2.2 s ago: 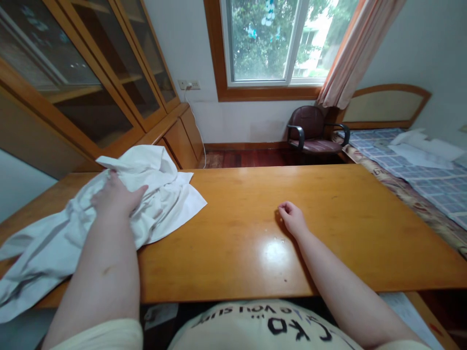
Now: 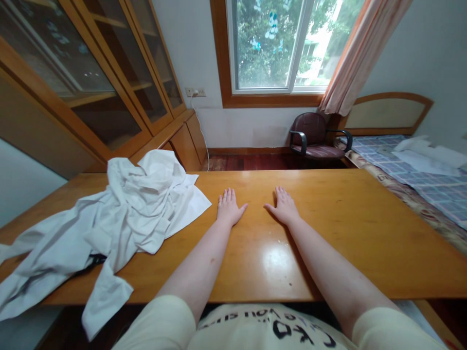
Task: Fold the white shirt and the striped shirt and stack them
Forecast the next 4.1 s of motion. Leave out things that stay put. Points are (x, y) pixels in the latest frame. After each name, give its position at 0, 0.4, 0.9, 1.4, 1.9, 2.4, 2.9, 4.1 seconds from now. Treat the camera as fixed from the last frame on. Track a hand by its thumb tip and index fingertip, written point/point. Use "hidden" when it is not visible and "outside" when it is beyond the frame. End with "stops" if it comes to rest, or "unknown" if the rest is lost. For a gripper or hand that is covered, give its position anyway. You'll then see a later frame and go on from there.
white shirt: (142, 202) (142, 202) (142, 202) (142, 202) (142, 202) (142, 202) (142, 202) (174, 174)

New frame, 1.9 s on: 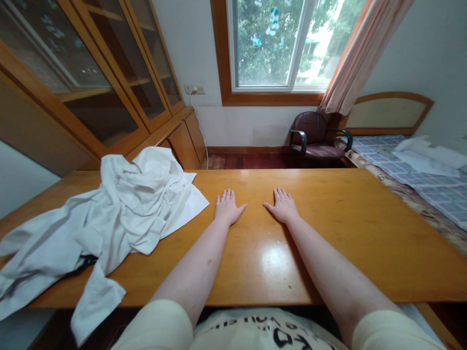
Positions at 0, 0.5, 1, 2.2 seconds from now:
white shirt: (136, 201) (136, 201) (136, 201) (170, 172)
left hand: (245, 204)/(233, 191) (245, 204)/(232, 191) (228, 195)/(227, 188) (197, 188)/(195, 182)

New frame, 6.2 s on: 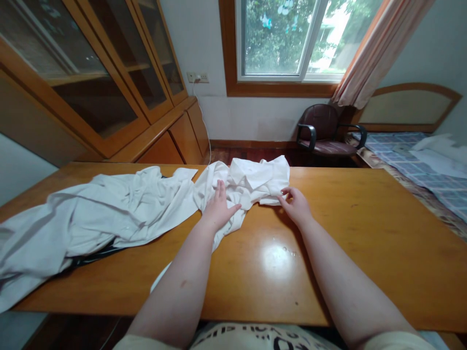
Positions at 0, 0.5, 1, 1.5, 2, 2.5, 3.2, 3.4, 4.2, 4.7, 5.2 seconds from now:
white shirt: (237, 187) (238, 188) (245, 184) (245, 185) (248, 185) (252, 188) (262, 195) (269, 199) stops
left hand: (239, 205)/(226, 182) (245, 214)/(248, 200) (240, 205)/(238, 193) (241, 205)/(238, 194) (241, 205)/(238, 196) (241, 205)/(239, 196) (246, 213)/(248, 203) (248, 215)/(252, 207) (227, 198)/(223, 179) (195, 191)/(194, 180) (226, 196)/(226, 183)
right hand: (279, 197)/(282, 194) (280, 200)/(282, 201) (364, 196)/(364, 189) (302, 192)/(313, 180) (358, 188)/(355, 184) (309, 194)/(307, 188) (335, 184)/(332, 187) (348, 186)/(346, 186) unknown

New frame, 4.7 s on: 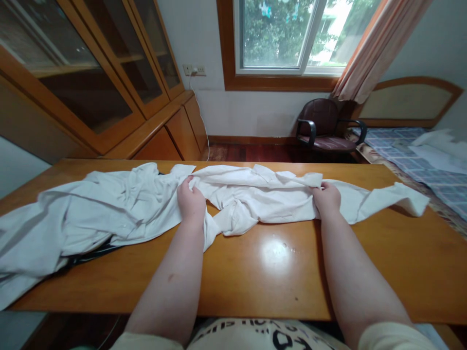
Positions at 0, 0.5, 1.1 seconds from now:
left hand: (193, 188)/(193, 176) (226, 193)/(225, 180) (228, 196)/(224, 194)
right hand: (313, 187)/(315, 186) (296, 190)/(302, 175) (298, 191)/(299, 186)

